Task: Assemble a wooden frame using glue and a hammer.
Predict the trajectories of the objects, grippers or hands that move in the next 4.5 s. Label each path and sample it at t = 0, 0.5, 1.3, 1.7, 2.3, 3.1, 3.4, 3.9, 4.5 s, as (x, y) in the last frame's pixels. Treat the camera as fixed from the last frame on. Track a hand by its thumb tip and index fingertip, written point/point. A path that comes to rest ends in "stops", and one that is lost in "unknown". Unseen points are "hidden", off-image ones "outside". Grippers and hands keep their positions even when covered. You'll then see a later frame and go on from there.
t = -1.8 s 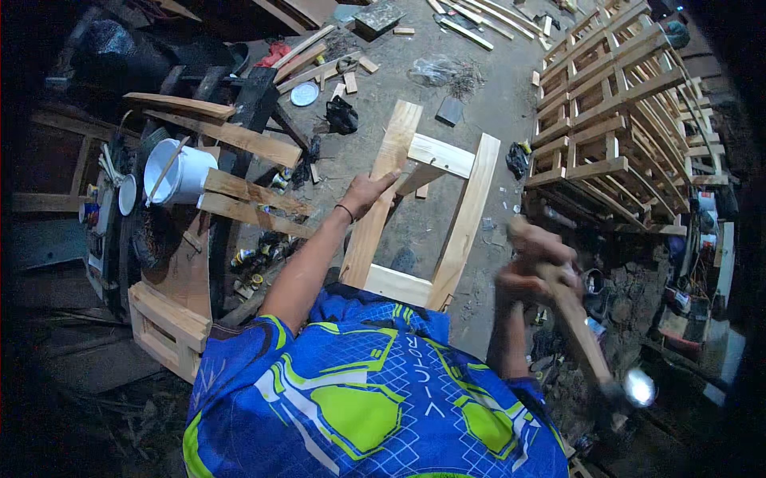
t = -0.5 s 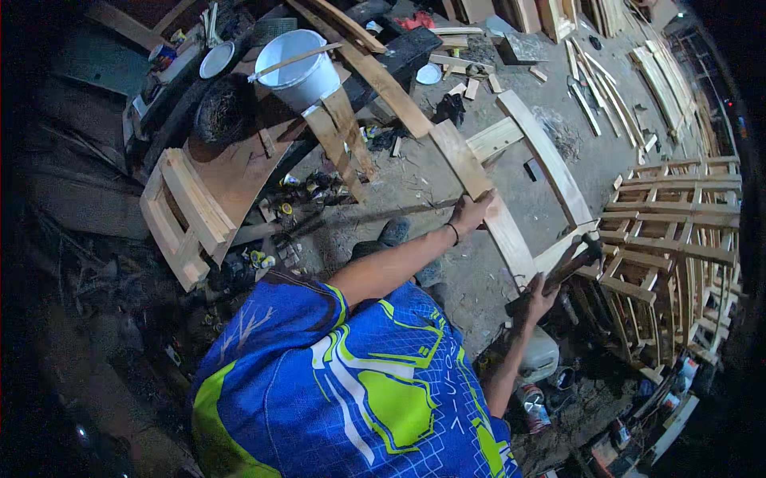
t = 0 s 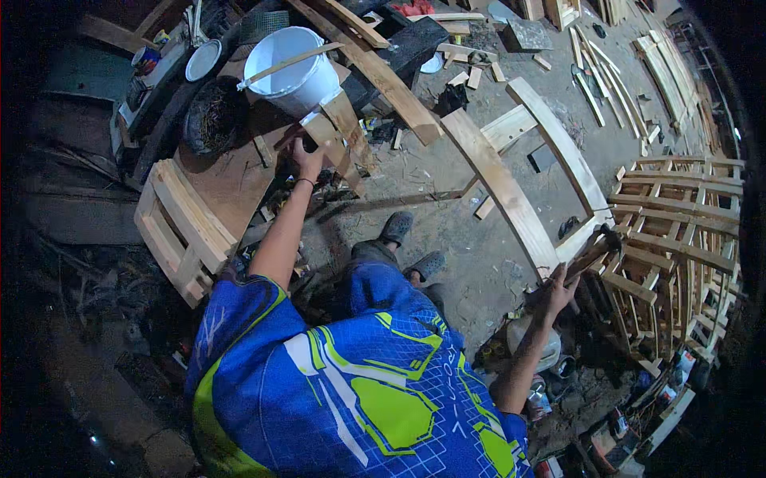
wooden frame: (527, 179) (528, 176) (522, 169) (518, 157) (553, 184) (557, 195) (559, 226) (556, 246) (560, 237)
claw hammer: (586, 257) (590, 259) (574, 247) (551, 226) (514, 288) (504, 280) (508, 281) (506, 274) (511, 262)
wooden slat with glued end: (333, 151) (332, 209) (497, 254) (490, 235) (519, 250) (474, 282) (486, 271) (485, 266) (489, 258)
left hand: (326, 142)/(301, 137) (319, 220)/(318, 209) (475, 261)/(492, 244) (480, 251)/(509, 224) (512, 259)/(533, 236) (508, 257)/(556, 241) (509, 286)/(556, 272) (520, 279)/(554, 284) (516, 269)/(555, 274)
right hand: (562, 267)/(568, 263) (567, 267)/(573, 266) (553, 248)/(554, 249) (527, 225)/(528, 227) (492, 270)/(507, 271) (489, 289)/(484, 277) (488, 286)/(491, 282) (499, 285)/(491, 274) (496, 270)/(499, 265)

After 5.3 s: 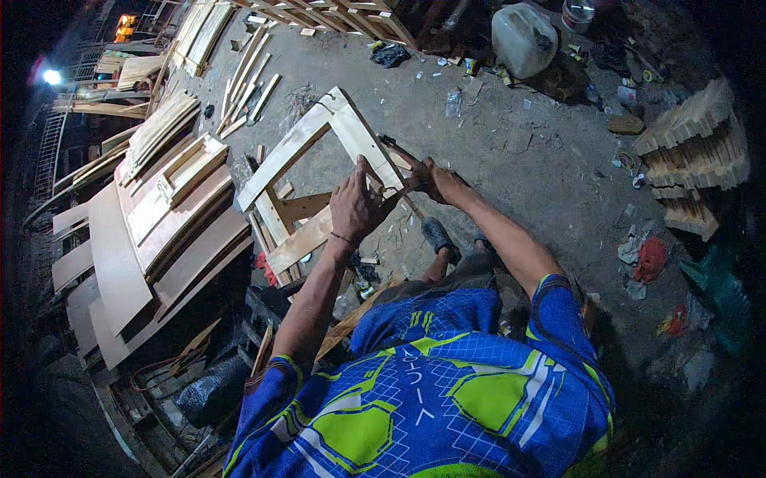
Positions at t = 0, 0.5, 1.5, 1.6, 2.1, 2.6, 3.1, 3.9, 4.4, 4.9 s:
claw hammer: (407, 159) (405, 158) (468, 181) (463, 193) (449, 204) (472, 213) (431, 211) (550, 296) (438, 193) (450, 118)
left hand: (385, 191)/(359, 155) (385, 195)/(357, 155) (398, 192)/(358, 153) (397, 191)/(358, 152) (396, 190)/(358, 151) (392, 186)/(361, 152) (399, 182)/(363, 149) (404, 189)/(360, 150) (402, 184)/(358, 147) (396, 183)/(362, 150)
right hand: (423, 179)/(418, 164) (421, 176)/(421, 171) (462, 202)/(462, 182) (461, 217)/(460, 196) (451, 226)/(450, 206) (456, 254)/(456, 224) (452, 247)/(464, 231) (458, 273)/(461, 253) (461, 229)/(467, 219) (470, 128)/(473, 118)

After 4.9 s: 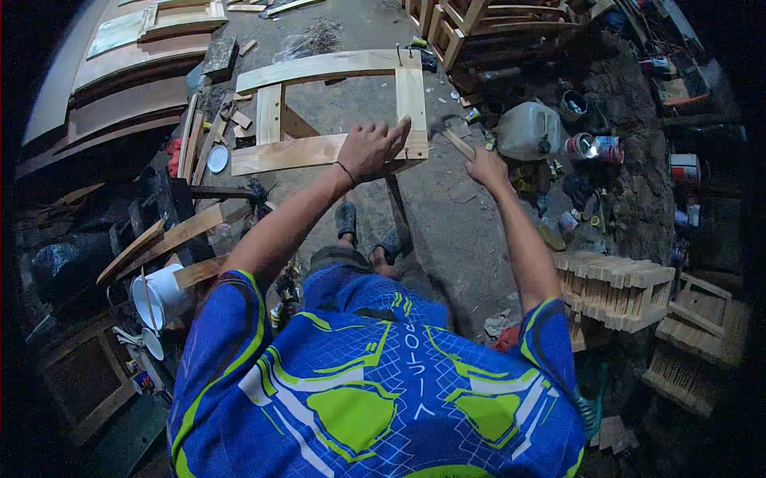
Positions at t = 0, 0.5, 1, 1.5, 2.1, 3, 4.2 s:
claw hammer: (461, 145) (472, 140) (464, 178) (437, 173) (454, 189) (458, 177) (463, 200)
left hand: (402, 160)/(401, 116) (402, 153)/(402, 114) (404, 151)/(404, 111) (401, 146)/(403, 109) (408, 148)/(404, 105) (411, 145)/(398, 125) (417, 143)/(406, 123)
right hand: (470, 162)/(475, 157) (453, 134)/(454, 132) (471, 189)/(473, 182) (457, 165)/(455, 163) (473, 194)/(473, 186) (470, 195)/(477, 191) (449, 220)/(455, 219)

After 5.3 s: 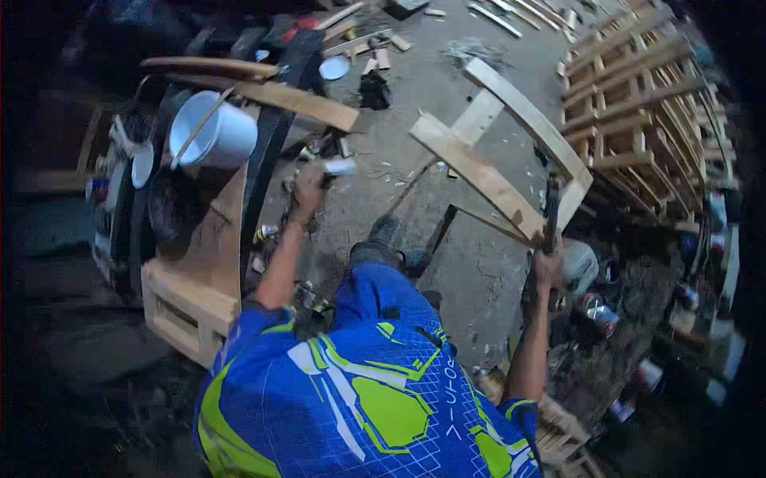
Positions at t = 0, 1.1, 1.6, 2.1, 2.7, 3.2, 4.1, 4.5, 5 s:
wooden frame: (503, 153) (499, 160) (414, 139) (412, 109) (444, 132) (444, 135) (458, 141) stops
claw hammer: (552, 215) (506, 204) (499, 261) (499, 234) (442, 199) (436, 195) (449, 197) (454, 204) (448, 200)
wooden slat with glued end: (491, 223) hidden (453, 215) (434, 188) (474, 175) (476, 176) (484, 181) stops
wooden slat with glued end: (328, 171) (533, 258) (514, 296) (513, 263) (456, 220) (445, 231) (461, 239) (468, 244) (459, 240)
left hand: (327, 171)/(324, 164) (478, 205)/(487, 188) (478, 179)/(459, 146) (431, 177)/(423, 139) (421, 216)/(444, 162) (422, 217)/(443, 164) (430, 227)/(450, 172) stops
right hand: (540, 234)/(548, 226) (488, 243)/(495, 213) (466, 291)/(487, 259) (477, 254)/(488, 237) (427, 217)/(442, 194) (416, 216)/(433, 190) (430, 223)/(448, 188) (435, 227)/(458, 192) (429, 224)/(452, 192)

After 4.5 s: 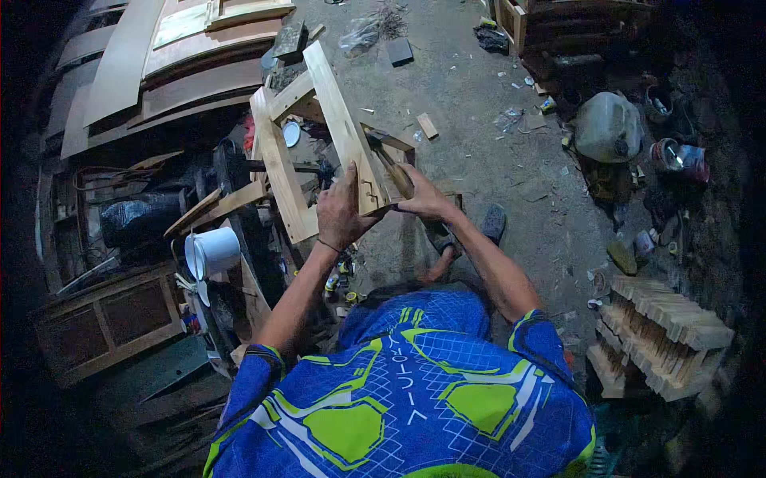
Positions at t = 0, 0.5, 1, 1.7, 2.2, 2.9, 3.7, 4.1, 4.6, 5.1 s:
wooden frame: (316, 141) (316, 141) (306, 142) (301, 158) (301, 160) (301, 159) (300, 157) (303, 161) (300, 159) (297, 164)
claw hammer: (396, 174) (395, 175) (389, 177) (481, 228) (599, 254) (461, 168) (417, 207) (428, 210) (441, 207) (386, 196)
wooden slat with glued end: (391, 207) (390, 209) (387, 213) (387, 217) (389, 212) (388, 215) (386, 225) (382, 228) (375, 227) hidden
left hand: (385, 212)/(349, 162) (384, 211)/(349, 162) (381, 214)/(343, 165) (387, 204)/(351, 164) (382, 196)/(354, 162) (380, 200)/(357, 166) (378, 203)/(341, 165) (377, 211)/(345, 172) (381, 217)/(340, 171) (387, 213)/(343, 172)
right hand: (393, 206)/(394, 162) (392, 206)/(395, 164) (389, 210)/(389, 168) (435, 255)/(427, 229) (451, 250)/(461, 227) (453, 245)/(451, 225) (443, 239)/(449, 225) (444, 234)/(455, 227) (439, 226)/(445, 227) (401, 235)/(404, 210)

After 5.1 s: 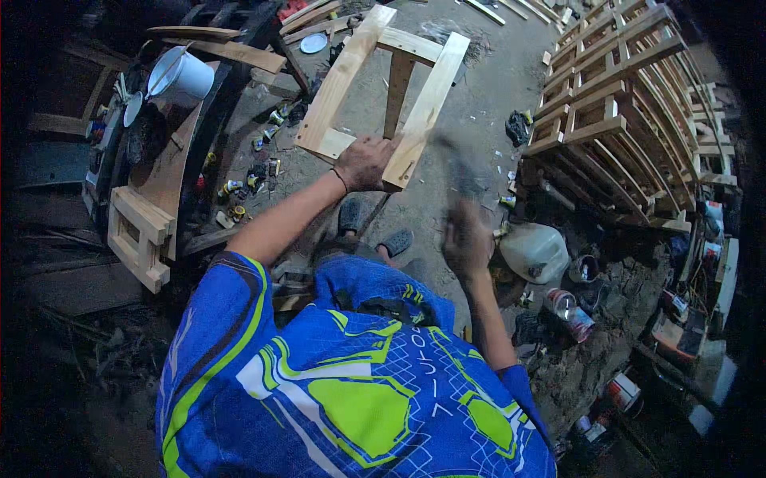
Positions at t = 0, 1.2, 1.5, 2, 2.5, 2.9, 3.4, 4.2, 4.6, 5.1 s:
wooden frame: (381, 96) (386, 99) (395, 93) (501, 155) (501, 155) (501, 155) (582, 146) (591, 159) stops
claw hammer: (460, 191) (441, 177) (452, 176) (453, 217) (453, 252) (452, 275) (486, 278) (535, 239) (571, 442) (626, 347)
metal nail: hidden hidden hidden hidden (186, 179) (302, 181) (538, 158) (549, 182) stops
left hand: (397, 186)/(399, 132) (386, 186)/(397, 146) (399, 181)/(403, 154) (332, 199)/(329, 173) (187, 188)/(179, 193) (304, 181)/(304, 178) (532, 150)/(539, 156) (548, 168)/(550, 174) stops
right hand: (450, 222)/(460, 209) (454, 172)/(448, 169) (458, 183)/(451, 181) (442, 260)/(444, 262) (429, 278)/(432, 281) (447, 283)/(446, 285) (474, 285)/(473, 289) (525, 240)/(518, 250) (591, 299)/(591, 292) (598, 350)/(596, 326)

